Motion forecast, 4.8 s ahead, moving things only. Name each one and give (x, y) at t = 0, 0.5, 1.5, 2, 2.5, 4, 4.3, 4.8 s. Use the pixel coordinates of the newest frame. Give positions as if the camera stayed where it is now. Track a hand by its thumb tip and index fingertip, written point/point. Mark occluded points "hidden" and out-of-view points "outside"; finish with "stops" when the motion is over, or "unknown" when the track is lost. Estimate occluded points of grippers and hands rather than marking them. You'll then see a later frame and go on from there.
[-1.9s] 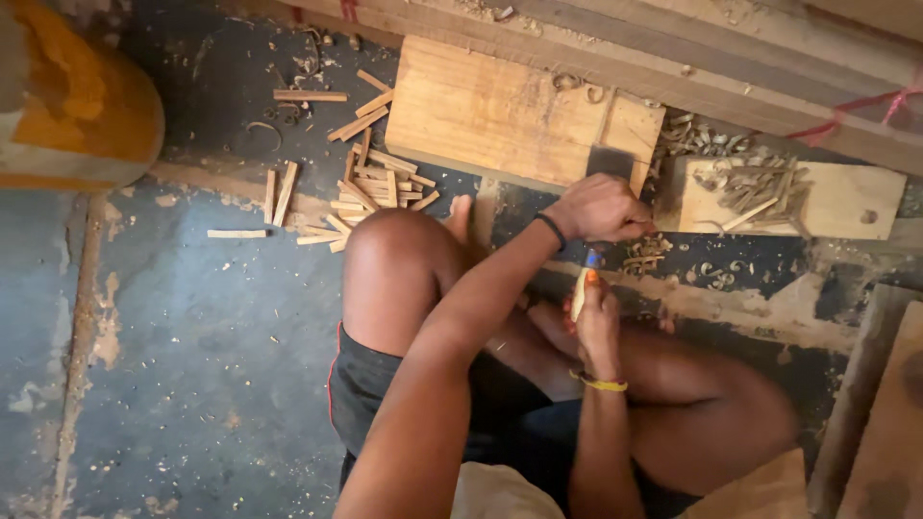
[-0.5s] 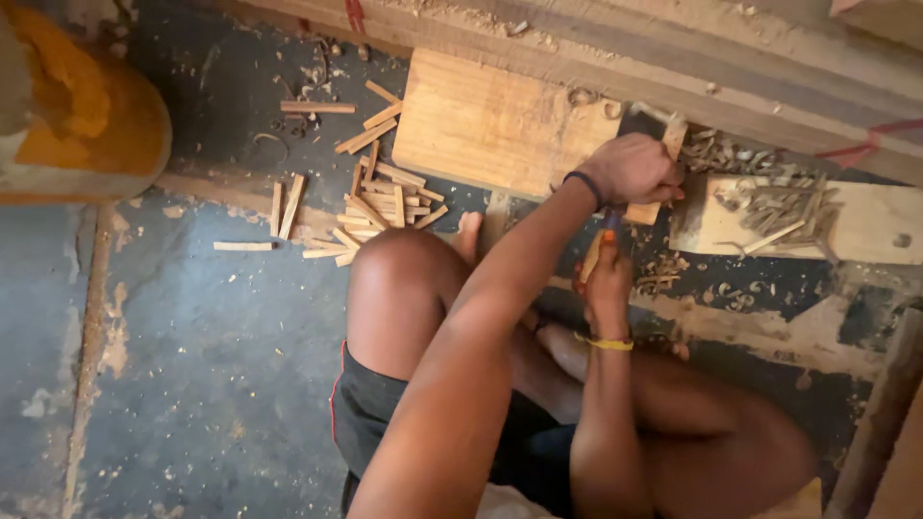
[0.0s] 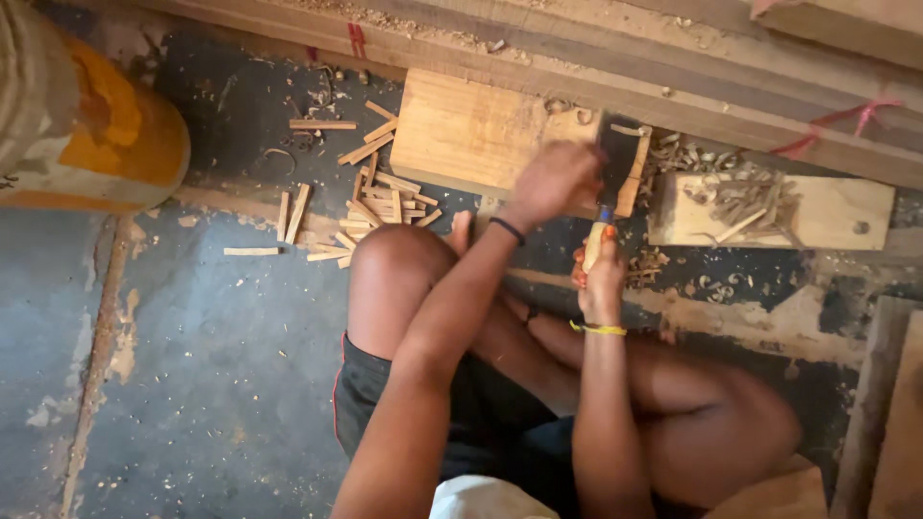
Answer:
wide-blade chisel with yellow and blue handle: (609, 198) (621, 233) (640, 267) (611, 260) (590, 256) (598, 193) (603, 194) (624, 227)
left hand: (600, 189)/(600, 166) (590, 189)/(593, 154) (609, 188)/(593, 130) (652, 271)/(647, 243) (641, 260)/(636, 237) (647, 176)/(655, 143) (643, 199)/(648, 157) (613, 183)/(594, 162)
right hand: (614, 231)/(590, 244) (626, 272)/(597, 281) (633, 303)/(607, 309) (611, 299)/(588, 308) (591, 297)/(572, 311) (595, 221)/(577, 244) (610, 231)/(583, 245) (618, 269)/(598, 283)

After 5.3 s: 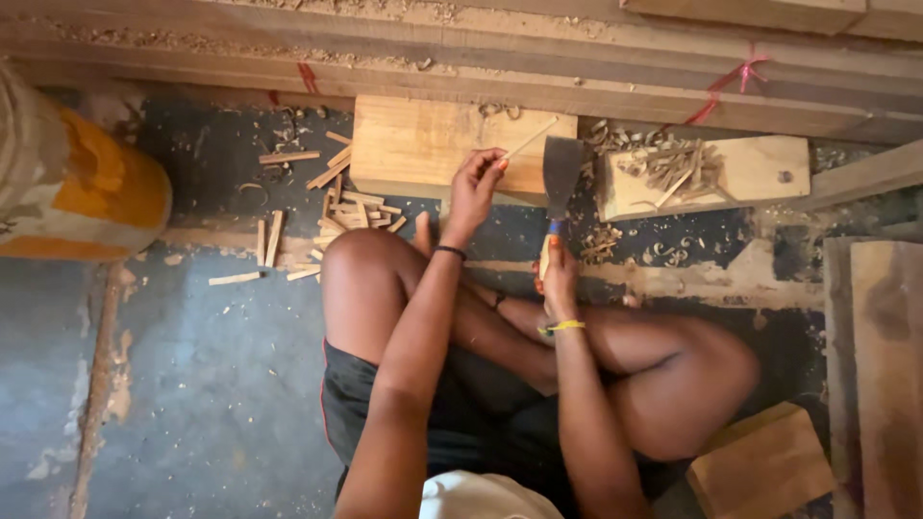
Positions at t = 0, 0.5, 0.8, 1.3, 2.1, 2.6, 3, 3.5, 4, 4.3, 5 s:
wide-blade chisel with yellow and blue handle: (557, 211) (551, 198) (561, 191) (561, 188) (534, 208) (527, 190) (529, 193) (517, 205) (523, 216) (536, 218) (542, 221)
thin wooden stick: (528, 140) (582, 154) (667, 159) (665, 178) stops
flat wooden stick: hidden hidden hidden hidden hidden hidden (275, 295) (277, 287) (335, 206) (490, 156) (505, 149)
left hand: (500, 162)/(504, 156) (570, 165)/(569, 163) (681, 159)/(667, 150) (618, 218)/(610, 196) (238, 349)/(209, 346) (294, 297)/(287, 280) (269, 302)/(257, 294) (267, 297)/(257, 291) (331, 213)/(321, 206) (500, 169)/(482, 163) (489, 118)/(474, 122)
right hand: (555, 240)/(541, 253) (547, 235)/(536, 248) (554, 232)/(543, 242) (550, 232)/(540, 237) (530, 237)/(526, 249) (515, 222)/(519, 232) (518, 228)/(520, 241) (511, 241)/(514, 250) (513, 250)/(513, 260) (529, 253)/(525, 265) (532, 256)/(530, 260)

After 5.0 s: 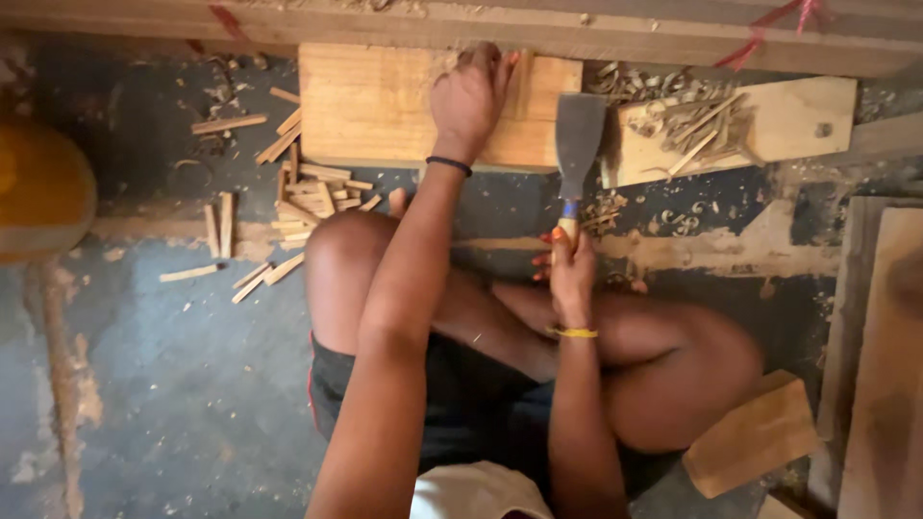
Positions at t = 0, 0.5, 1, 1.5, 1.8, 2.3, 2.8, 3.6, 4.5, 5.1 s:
wide-blade chisel with yellow and blue handle: (573, 185) (560, 218) (554, 217) (546, 219) (543, 218) (533, 199) (526, 177) (539, 147) (554, 222) (550, 215)
left hand: (516, 53)/(495, 56) (615, 231)/(614, 195) (617, 223)/(599, 213) (605, 217)/(585, 209) (600, 211)/(582, 204) (586, 191)/(561, 187) (580, 163)/(559, 163) (597, 127)/(572, 127) (605, 216)/(586, 208) (600, 200)/(579, 197)
right hand: (559, 228)/(556, 231) (564, 257)/(553, 270) (559, 259)/(545, 268) (554, 261)/(542, 270) (547, 259)/(536, 271) (530, 240)/(521, 258) (527, 219)/(519, 244) (542, 189)/(532, 216) (571, 263)/(558, 278) (567, 253)/(553, 268)

